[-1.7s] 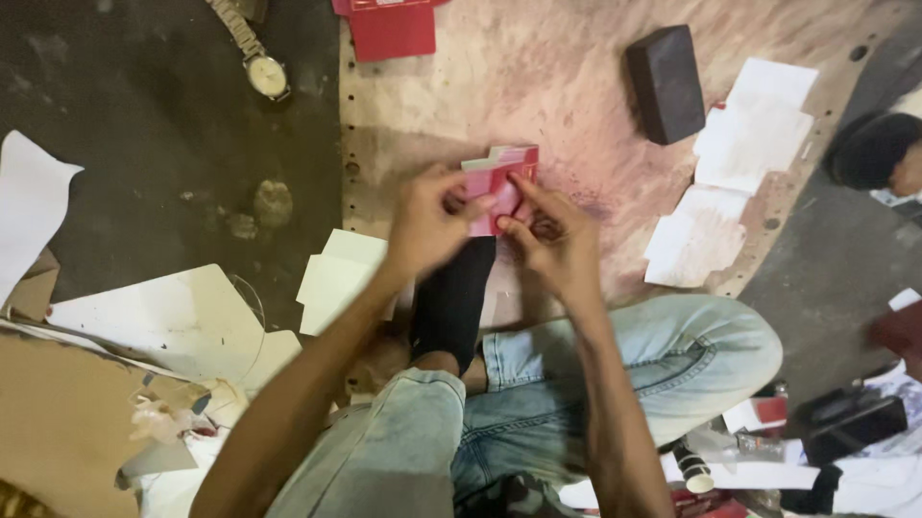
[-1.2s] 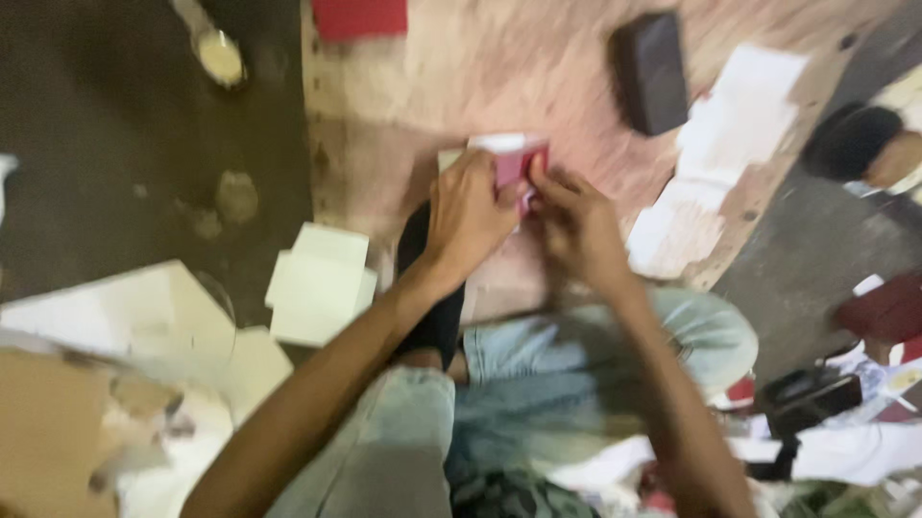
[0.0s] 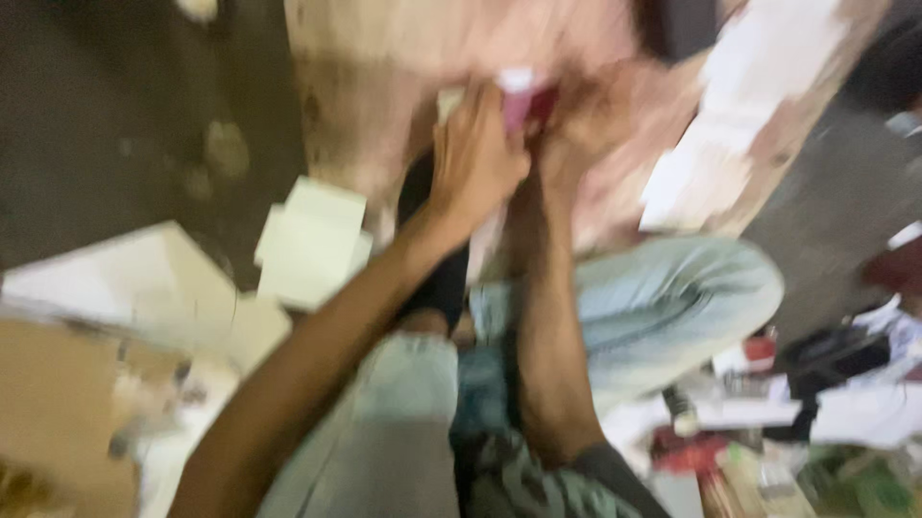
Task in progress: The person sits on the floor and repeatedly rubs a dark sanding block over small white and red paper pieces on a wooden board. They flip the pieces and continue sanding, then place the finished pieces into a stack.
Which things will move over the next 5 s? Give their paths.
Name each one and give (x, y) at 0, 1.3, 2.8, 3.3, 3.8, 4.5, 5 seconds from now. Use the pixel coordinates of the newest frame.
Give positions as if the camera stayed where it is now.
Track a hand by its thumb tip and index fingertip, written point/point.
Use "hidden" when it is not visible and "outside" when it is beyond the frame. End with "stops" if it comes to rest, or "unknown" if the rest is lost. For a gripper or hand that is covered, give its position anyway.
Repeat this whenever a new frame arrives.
dark sanding block: (680, 26) outside (608, 16) outside stops
stack of red and white paper box blanks: (511, 104) (510, 120) (508, 122) outside outside outside outside
stack of red and white paper box blanks: (311, 243) (311, 243) (311, 243) (311, 243) (386, 220) (387, 87) outside
left hand: (542, 110)/(512, 73) (514, 219)/(535, 140) (507, 189)/(485, 103) (452, 122)/(432, 56) (313, 218)/(291, 190) (332, 71)/(345, 41) outside
right hand: (623, 76)/(636, 64) outside (587, 60)/(623, 6) (634, 2)/outside outside (457, 88)/(423, 61) outside

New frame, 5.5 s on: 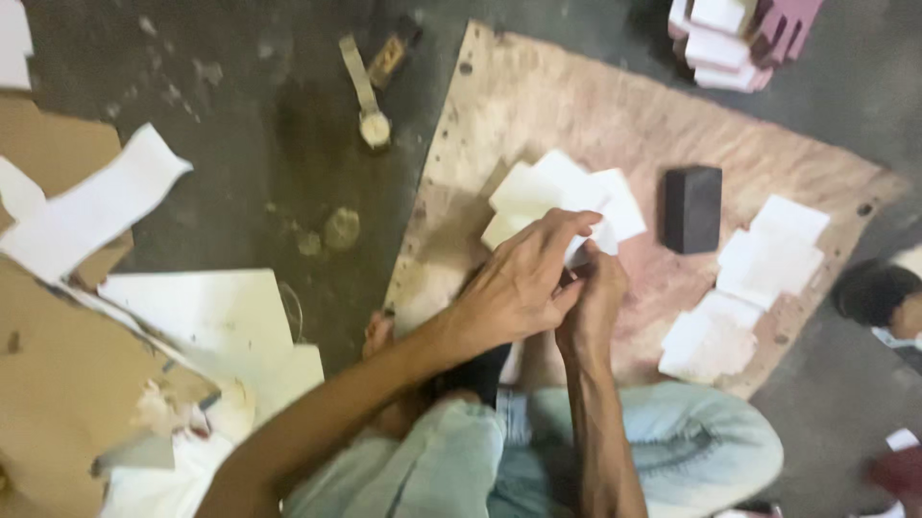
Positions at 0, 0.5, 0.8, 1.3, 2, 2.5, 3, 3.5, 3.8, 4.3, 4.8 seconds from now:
stack of red and white paper box blanks: (536, 204) (562, 245) (532, 265) (602, 261) (587, 262) (514, 303) (547, 291) (564, 265) (544, 258) (560, 266) (566, 269)
loose red paper blanks with gold print: (602, 204) (629, 246) (676, 263) hidden hidden hidden hidden hidden hidden hidden hidden
left hand: (576, 271)/(585, 216) (549, 249)/(536, 184) (525, 248)/(520, 204) (558, 265)/(566, 238) (535, 278)/(552, 234) (453, 301)/(492, 286) (496, 309)/(522, 288) (544, 298)/(541, 270) (539, 270)/(528, 252) (549, 311)/(592, 287) (564, 331)/(613, 288)
right hand: (601, 244)/(579, 244) (574, 268)/(587, 252) (641, 273)/(652, 251) (588, 266)/(618, 235) (574, 275)/(617, 247) (544, 339)/(546, 262) (575, 302)/(580, 300) (575, 289)/(587, 279) (524, 289)/(538, 276) (564, 289)/(576, 258) (646, 285)/(670, 248)

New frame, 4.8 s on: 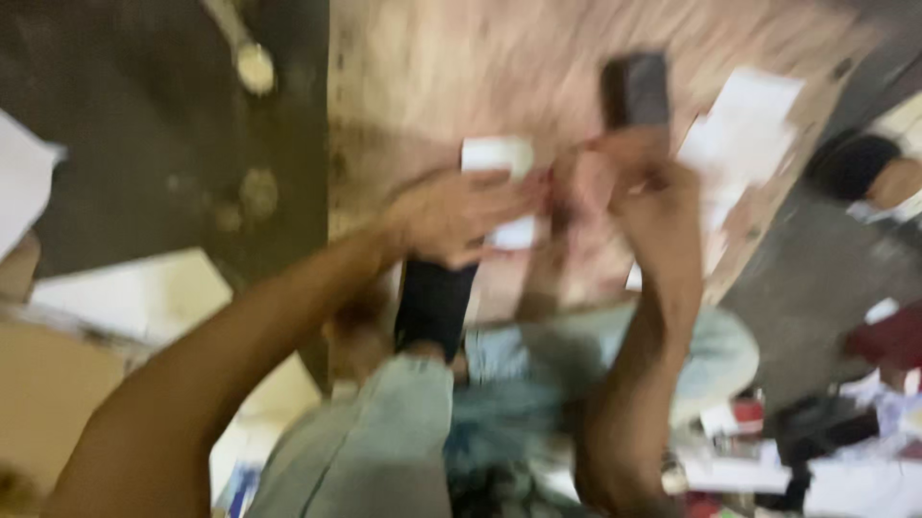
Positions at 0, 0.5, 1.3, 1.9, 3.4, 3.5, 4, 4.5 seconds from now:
dark sanding block: (635, 94) (635, 94) (635, 94) (635, 94) (585, 164) (574, 187) (536, 171) (659, 67)
stack of red and white paper box blanks: (501, 190) (500, 181) (506, 179) (499, 183) (513, 186) (513, 184) (511, 180) (520, 213)
left hand: (517, 258)/(562, 202) (517, 255)/(555, 196) (505, 304)/(543, 237) (498, 234)/(504, 169) (504, 253)/(505, 165) (503, 249)/(498, 157) (495, 222)/(479, 152) (511, 194)/(519, 177)
right hand: (594, 193)/(615, 146) (562, 140)/(595, 110) (642, 113)/(659, 87) (531, 214)/(545, 182) (564, 174)/(588, 150) (566, 175)/(608, 150) (528, 180)/(552, 139) (531, 216)/(547, 176)

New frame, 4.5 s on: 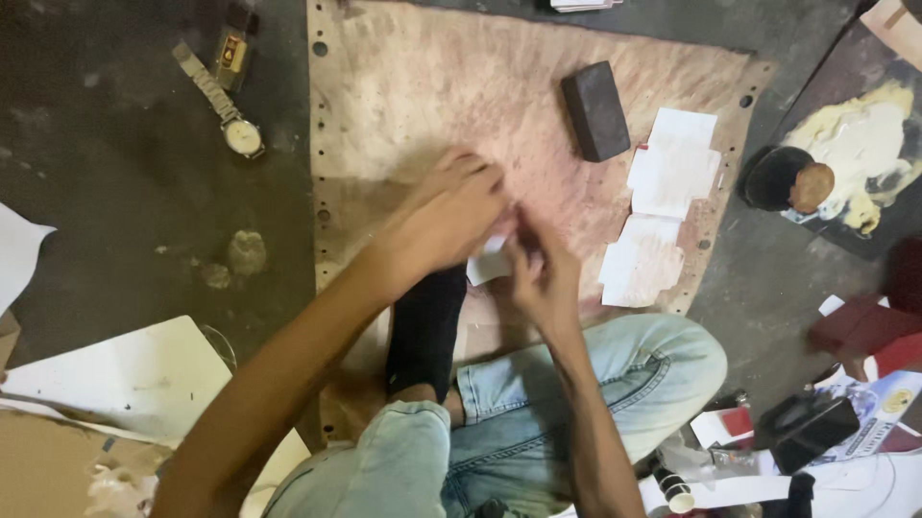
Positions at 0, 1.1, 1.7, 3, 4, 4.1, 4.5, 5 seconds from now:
stack of red and white paper box blanks: (493, 248) (450, 266) (499, 227) (484, 217) (487, 230) (483, 225) (490, 228) (480, 226)
left hand: (482, 231)/(488, 215) (406, 301)/(439, 268) (460, 261)/(470, 225) (499, 240)/(481, 206) (508, 231)/(474, 191) (507, 231)/(473, 191) (510, 241)/(481, 202) (479, 322)/(507, 255)
right hand: (503, 250)/(513, 213) (472, 311)/(475, 212) (523, 230)/(538, 223) (519, 271)/(506, 220) (571, 243)/(609, 229) (547, 195)/(578, 176) (523, 225)/(515, 232) (498, 257)/(512, 235)

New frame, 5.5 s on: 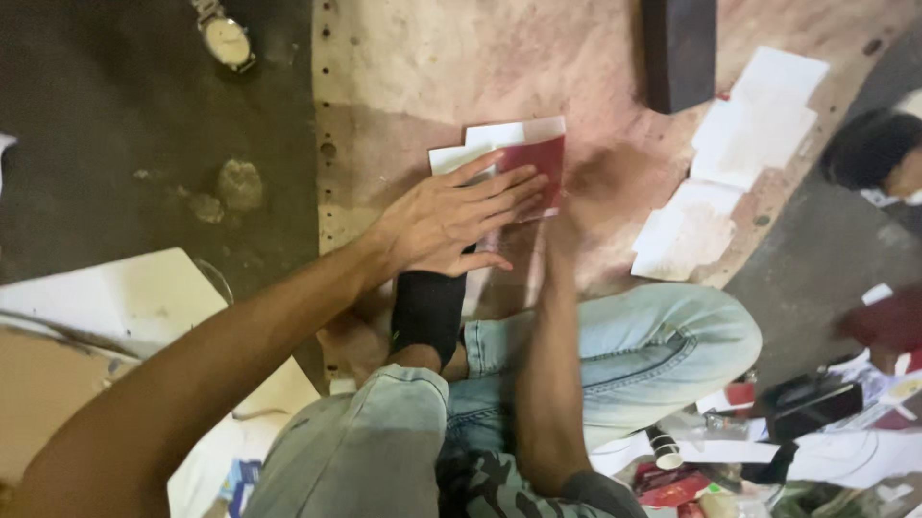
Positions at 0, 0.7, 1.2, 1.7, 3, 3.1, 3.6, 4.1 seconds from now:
dark sanding block: (678, 52) (614, 153) (584, 144) (531, 170) (677, 60) stops
stack of red and white paper box blanks: (511, 165) (517, 165) (509, 164) (503, 156) (470, 231) (474, 227) (525, 189) (512, 168)
left hand: (508, 267)/(536, 189) (508, 261)/(515, 191) (503, 261)/(512, 194) (496, 238)/(490, 180) (407, 255)/(457, 220) (422, 241)/(466, 217) (468, 227)/(501, 188) (503, 206)/(497, 167)
right hand: (586, 150)/(635, 138) (594, 158)/(637, 131) (569, 144)/(609, 118) (523, 179)/(565, 138) (500, 268)/(510, 174) (489, 276)/(520, 169) (558, 205)/(568, 199) (525, 201)/(526, 183)

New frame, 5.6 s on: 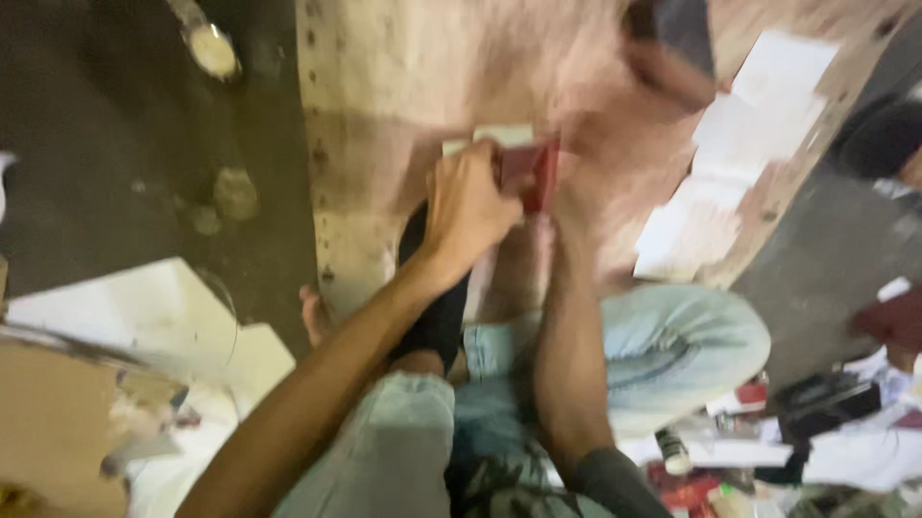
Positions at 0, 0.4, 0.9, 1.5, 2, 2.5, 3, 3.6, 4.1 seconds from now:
dark sanding block: (674, 43) (674, 43) (674, 43) (674, 43) (674, 43) (594, 152) (603, 152) (599, 91) (687, 30)
stack of red and white paper box blanks: (511, 170) (518, 168) (517, 168) (512, 165) (503, 160) (503, 162) (512, 160) (510, 169) (553, 59)
left hand: (528, 180)/(505, 173) (549, 162)/(510, 149) (537, 164)/(508, 145) (501, 277)/(541, 197) (505, 261)/(532, 184) (508, 254)/(527, 185) (501, 253)/(504, 192) (518, 224)/(483, 146) (532, 177)/(511, 119)
right hand: (603, 120)/(641, 84) (756, 162)/(799, 142) (610, 124)/(610, 122) (534, 199)/(551, 186) (567, 120)/(607, 99) (579, 139)/(644, 109) (575, 143)/(610, 120) (588, 123)/(627, 76) (617, 60)/(640, 7)

